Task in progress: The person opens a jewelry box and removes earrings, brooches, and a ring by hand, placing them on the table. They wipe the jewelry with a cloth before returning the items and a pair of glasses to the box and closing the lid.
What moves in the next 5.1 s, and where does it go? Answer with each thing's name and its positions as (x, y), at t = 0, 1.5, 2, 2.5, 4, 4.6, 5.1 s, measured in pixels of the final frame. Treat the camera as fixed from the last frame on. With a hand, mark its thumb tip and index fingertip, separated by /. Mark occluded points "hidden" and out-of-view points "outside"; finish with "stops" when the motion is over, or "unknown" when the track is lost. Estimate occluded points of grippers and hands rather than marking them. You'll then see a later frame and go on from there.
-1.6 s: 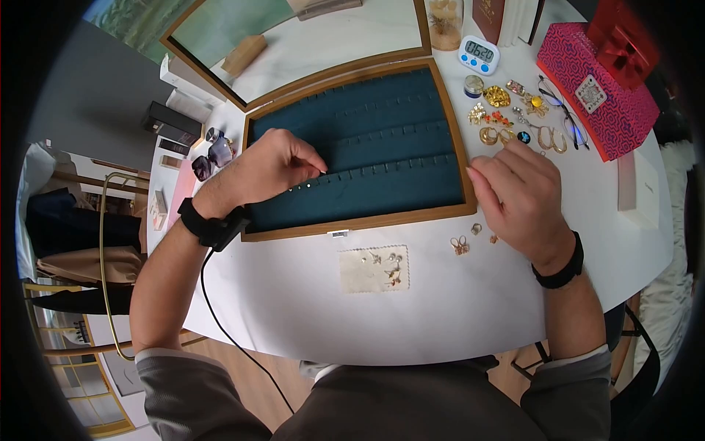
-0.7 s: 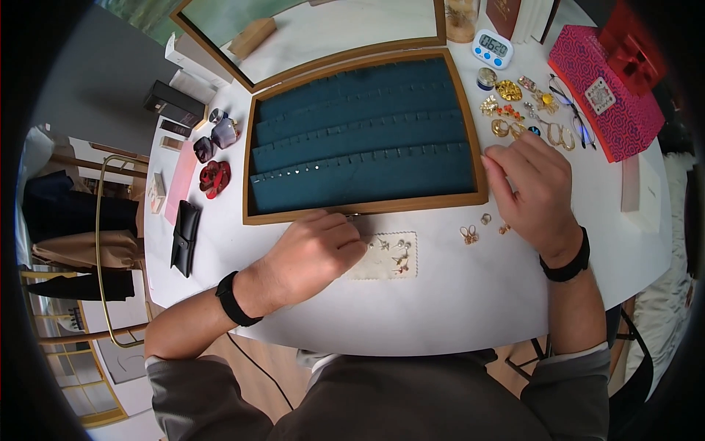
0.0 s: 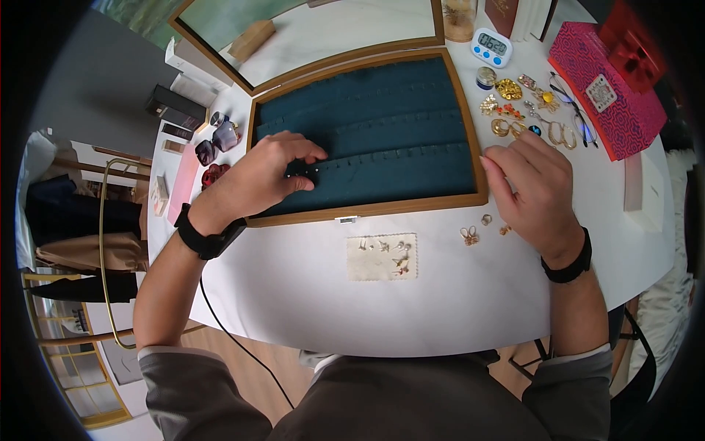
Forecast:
small silver stud earring: (317, 170) (322, 168) (319, 166) (316, 165) hidden hidden (359, 259)
left hand: (309, 183)/(320, 154) (316, 179)/(317, 166) (305, 172)/(312, 168) (301, 166)/(309, 165) (340, 260)/(347, 248) (352, 260)/(350, 248) (269, 167)/(284, 149)

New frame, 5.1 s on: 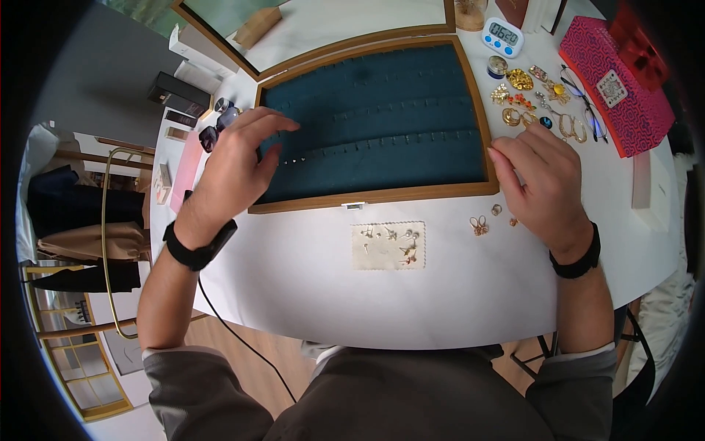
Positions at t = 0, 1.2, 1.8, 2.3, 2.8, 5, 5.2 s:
small silver stud earring: (303, 160) (304, 158) (306, 146) (339, 196) (372, 243) stops
left hand: (274, 151)/(290, 133) (303, 164)/(302, 155) (296, 151)/(298, 144) (356, 254)/(359, 246) (361, 251)/(362, 240) (284, 161)/(287, 154) (276, 162)/(285, 156)

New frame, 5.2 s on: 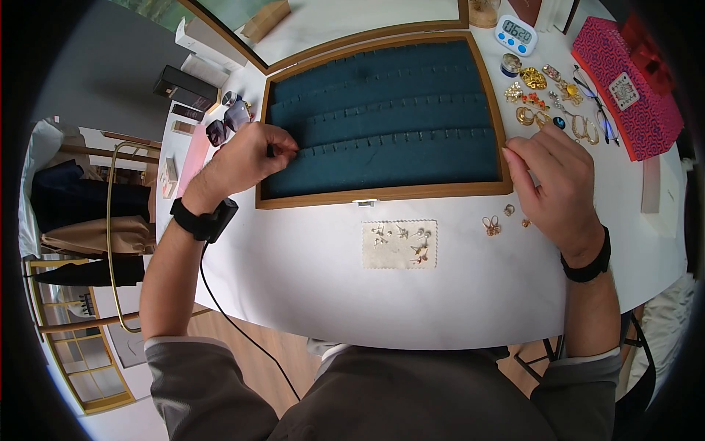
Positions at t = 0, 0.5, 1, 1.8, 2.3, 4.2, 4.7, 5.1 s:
left hand: (285, 156)/(294, 150) (283, 158)/(289, 155) (288, 161)/(288, 156) (284, 159)/(284, 157) (287, 160)/(290, 156) (364, 252)/(370, 250) (380, 255)/(390, 249) (382, 247)/(389, 241)

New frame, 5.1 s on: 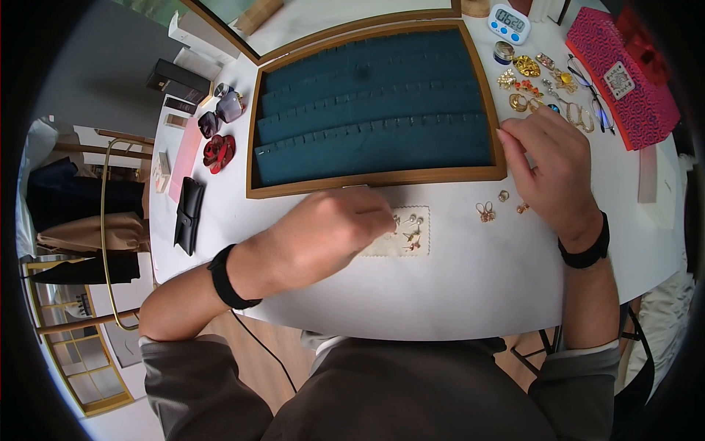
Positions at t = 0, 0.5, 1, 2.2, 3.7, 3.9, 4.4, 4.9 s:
small silver stud earring: (261, 152) (261, 152) (261, 152) (264, 148) hidden hidden hidden (379, 237)
left hand: (373, 233)/(380, 227) (249, 126)/(253, 117) (259, 152)/(269, 143) (263, 152)/(264, 147) (353, 245)/(367, 233) (359, 251)/(373, 237) (361, 253)/(373, 240) (355, 243)/(363, 233)

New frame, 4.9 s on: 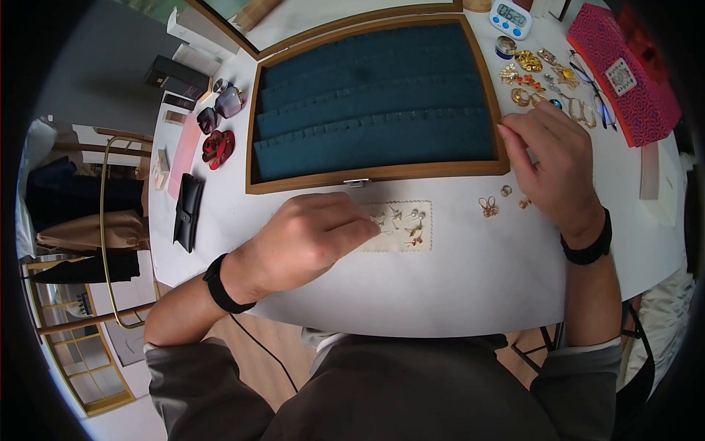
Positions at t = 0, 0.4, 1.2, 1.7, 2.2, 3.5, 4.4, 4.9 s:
left hand: (356, 238)/(364, 228) (342, 209)/(351, 198) (309, 159)/(307, 137) (319, 144)/(316, 130) (306, 133)/(303, 133) stops
right hand: (505, 126)/(513, 130) (507, 125)/(514, 129) (499, 144)/(495, 114) (492, 152)/(495, 115) (491, 155)/(489, 123) (487, 121)/(491, 117) stops

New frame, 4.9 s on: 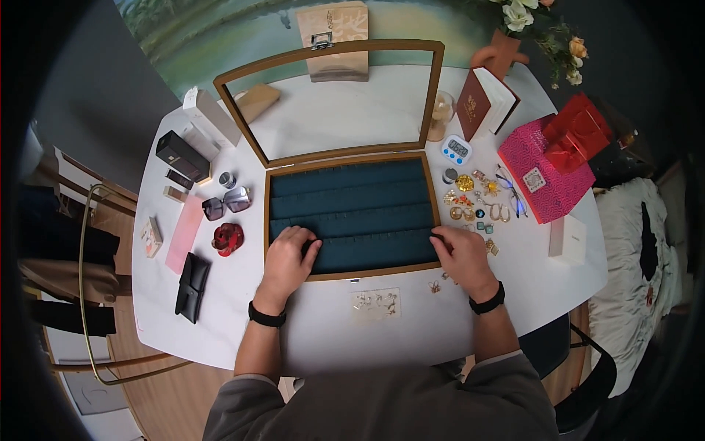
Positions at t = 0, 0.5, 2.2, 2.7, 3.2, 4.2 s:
left hand: (317, 243)/(311, 241) (316, 243)/(312, 240) (359, 276)/(355, 235) (363, 278)/(355, 237) (353, 259)/(349, 237) (338, 252)/(337, 241)

